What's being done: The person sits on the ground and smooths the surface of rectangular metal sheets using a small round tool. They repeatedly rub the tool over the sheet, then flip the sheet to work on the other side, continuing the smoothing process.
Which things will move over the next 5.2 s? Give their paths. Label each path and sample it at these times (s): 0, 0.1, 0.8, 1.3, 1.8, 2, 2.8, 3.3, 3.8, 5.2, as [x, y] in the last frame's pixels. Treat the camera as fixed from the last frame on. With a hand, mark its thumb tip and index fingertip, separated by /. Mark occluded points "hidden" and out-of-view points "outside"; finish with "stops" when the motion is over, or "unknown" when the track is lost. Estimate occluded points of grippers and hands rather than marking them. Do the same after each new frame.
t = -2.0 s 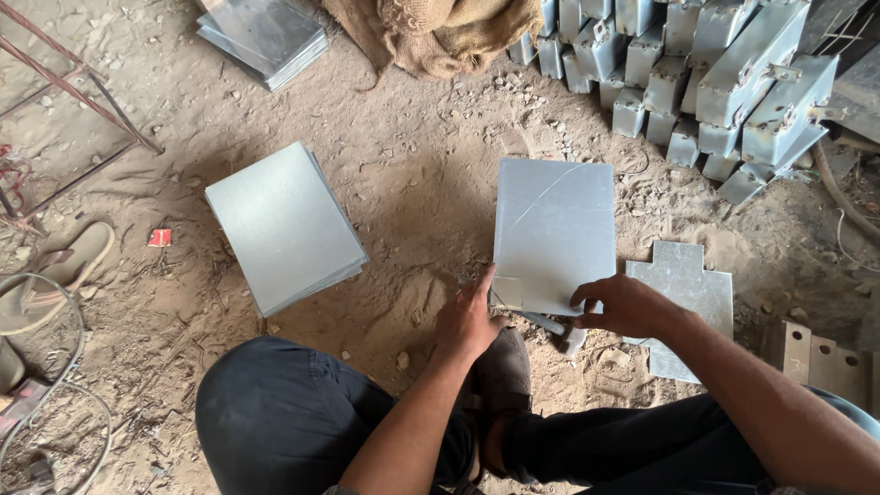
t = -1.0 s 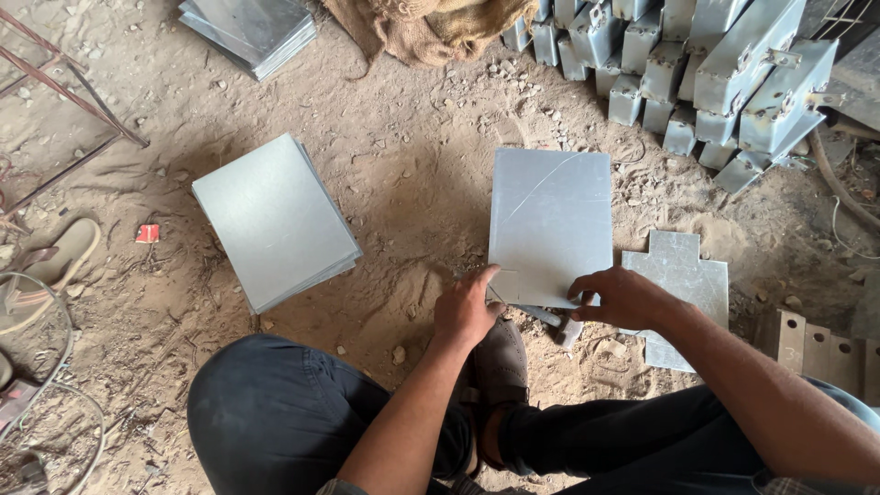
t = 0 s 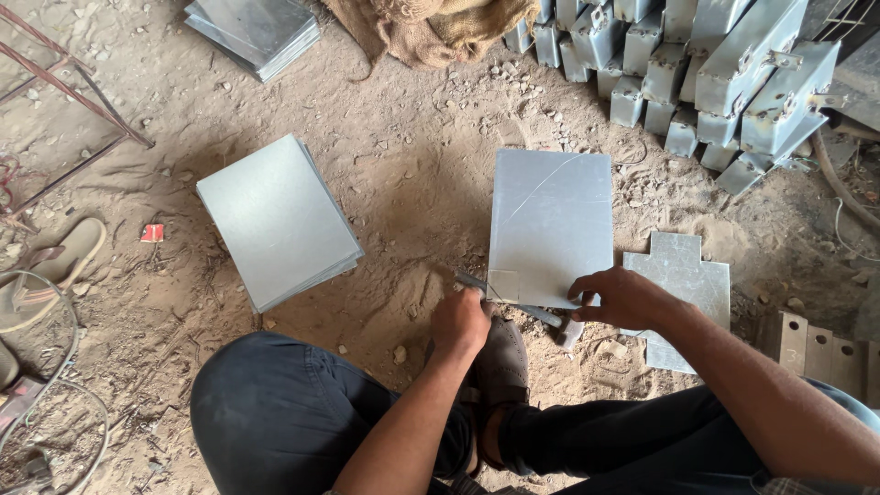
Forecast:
left hand: [493, 304]/[479, 302] [492, 304]/[481, 303] [492, 302]/[481, 299] [506, 303]/[483, 252] [503, 309]/[493, 268] [506, 308]/[493, 266] [503, 305]/[487, 273] [502, 305]/[483, 276] [469, 274]/[474, 275] [509, 274]/[499, 277]
right hand: [574, 316]/[571, 298] [575, 316]/[571, 297] [574, 314]/[571, 297] [568, 291]/[568, 286] [588, 301]/[588, 287] [588, 298]/[588, 283] [583, 302]/[580, 285] [580, 300]/[575, 283] [580, 302]/[575, 285] [597, 272]/[592, 255]

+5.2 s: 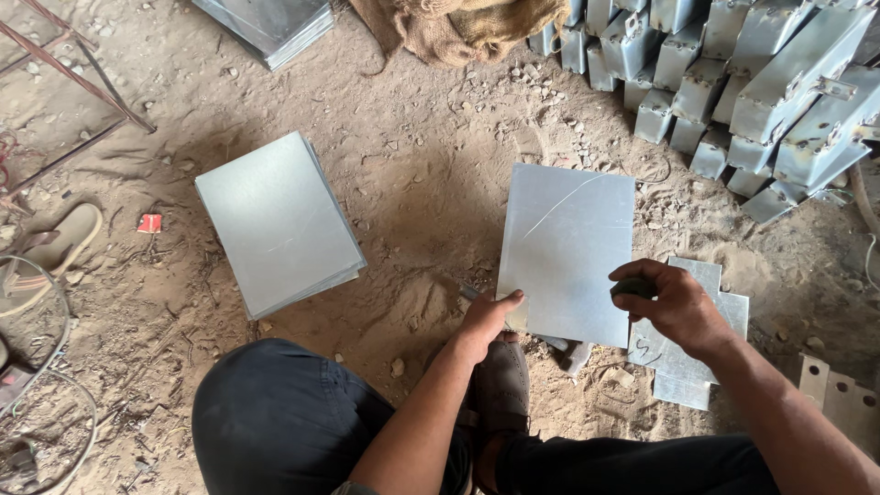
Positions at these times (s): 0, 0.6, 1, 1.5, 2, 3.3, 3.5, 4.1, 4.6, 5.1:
small round dark green tool: [633, 289] [631, 289] [685, 243] [714, 236] [780, 221] [782, 227] [670, 264] [541, 295] [534, 313] [544, 287]
right hand: [616, 299]/[611, 281] [612, 296]/[611, 283] [678, 260]/[673, 258] [706, 233]/[704, 230] [780, 220]/[780, 219] [779, 219]/[773, 219] [662, 275]/[659, 270] [537, 295]/[543, 306] [529, 317]/[536, 328] [540, 285]/[548, 300]

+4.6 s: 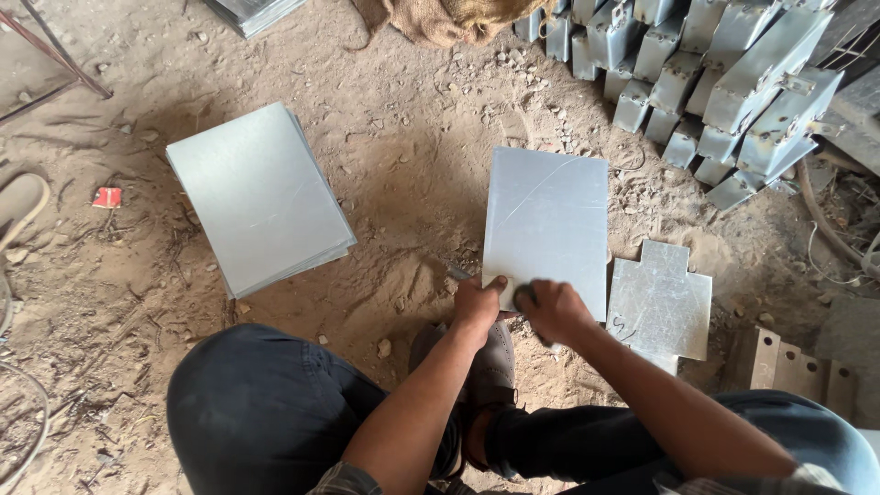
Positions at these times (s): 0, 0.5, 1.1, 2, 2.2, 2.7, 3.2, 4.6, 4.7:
small round dark green tool: [525, 296] [535, 270] [531, 304] [535, 278] [533, 274] [514, 335] [533, 276] [533, 274] [530, 288]
right hand: [522, 300]/[527, 310] [532, 268]/[539, 283] [526, 299]/[530, 318] [533, 278]/[530, 285] [532, 269]/[538, 288] [516, 334]/[518, 345] [526, 282]/[532, 282] [532, 273]/[536, 291] [527, 303]/[529, 284]

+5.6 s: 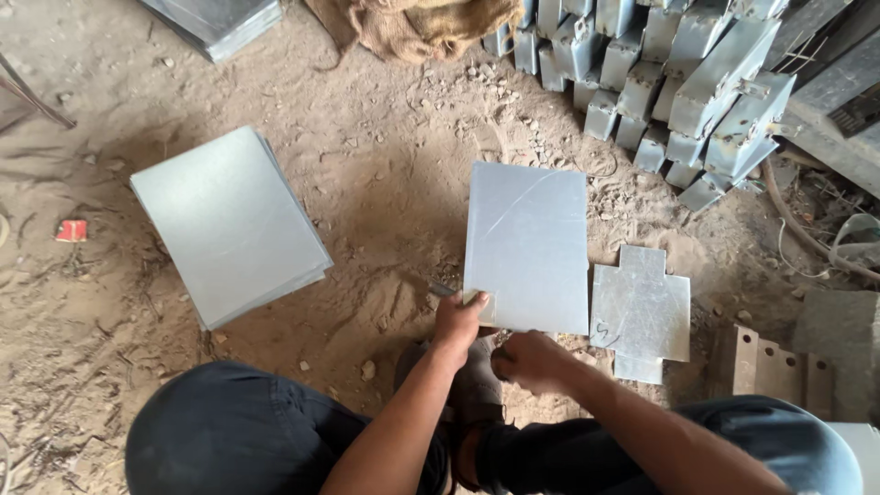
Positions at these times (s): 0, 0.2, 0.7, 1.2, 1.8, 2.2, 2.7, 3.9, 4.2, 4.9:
small round dark green tool: [499, 360] [518, 292] [501, 375] [510, 287] [461, 288] [505, 279] [496, 284] [484, 281] [467, 280] [485, 289]
right hand: [493, 353]/[510, 372] [514, 293]/[518, 312] [498, 373]/[513, 385] [503, 290]/[507, 282] [461, 286]/[461, 285] [499, 283]/[496, 275] [488, 286]/[488, 281] [481, 285]/[481, 283] [469, 287]/[468, 283] [486, 287]/[488, 286]

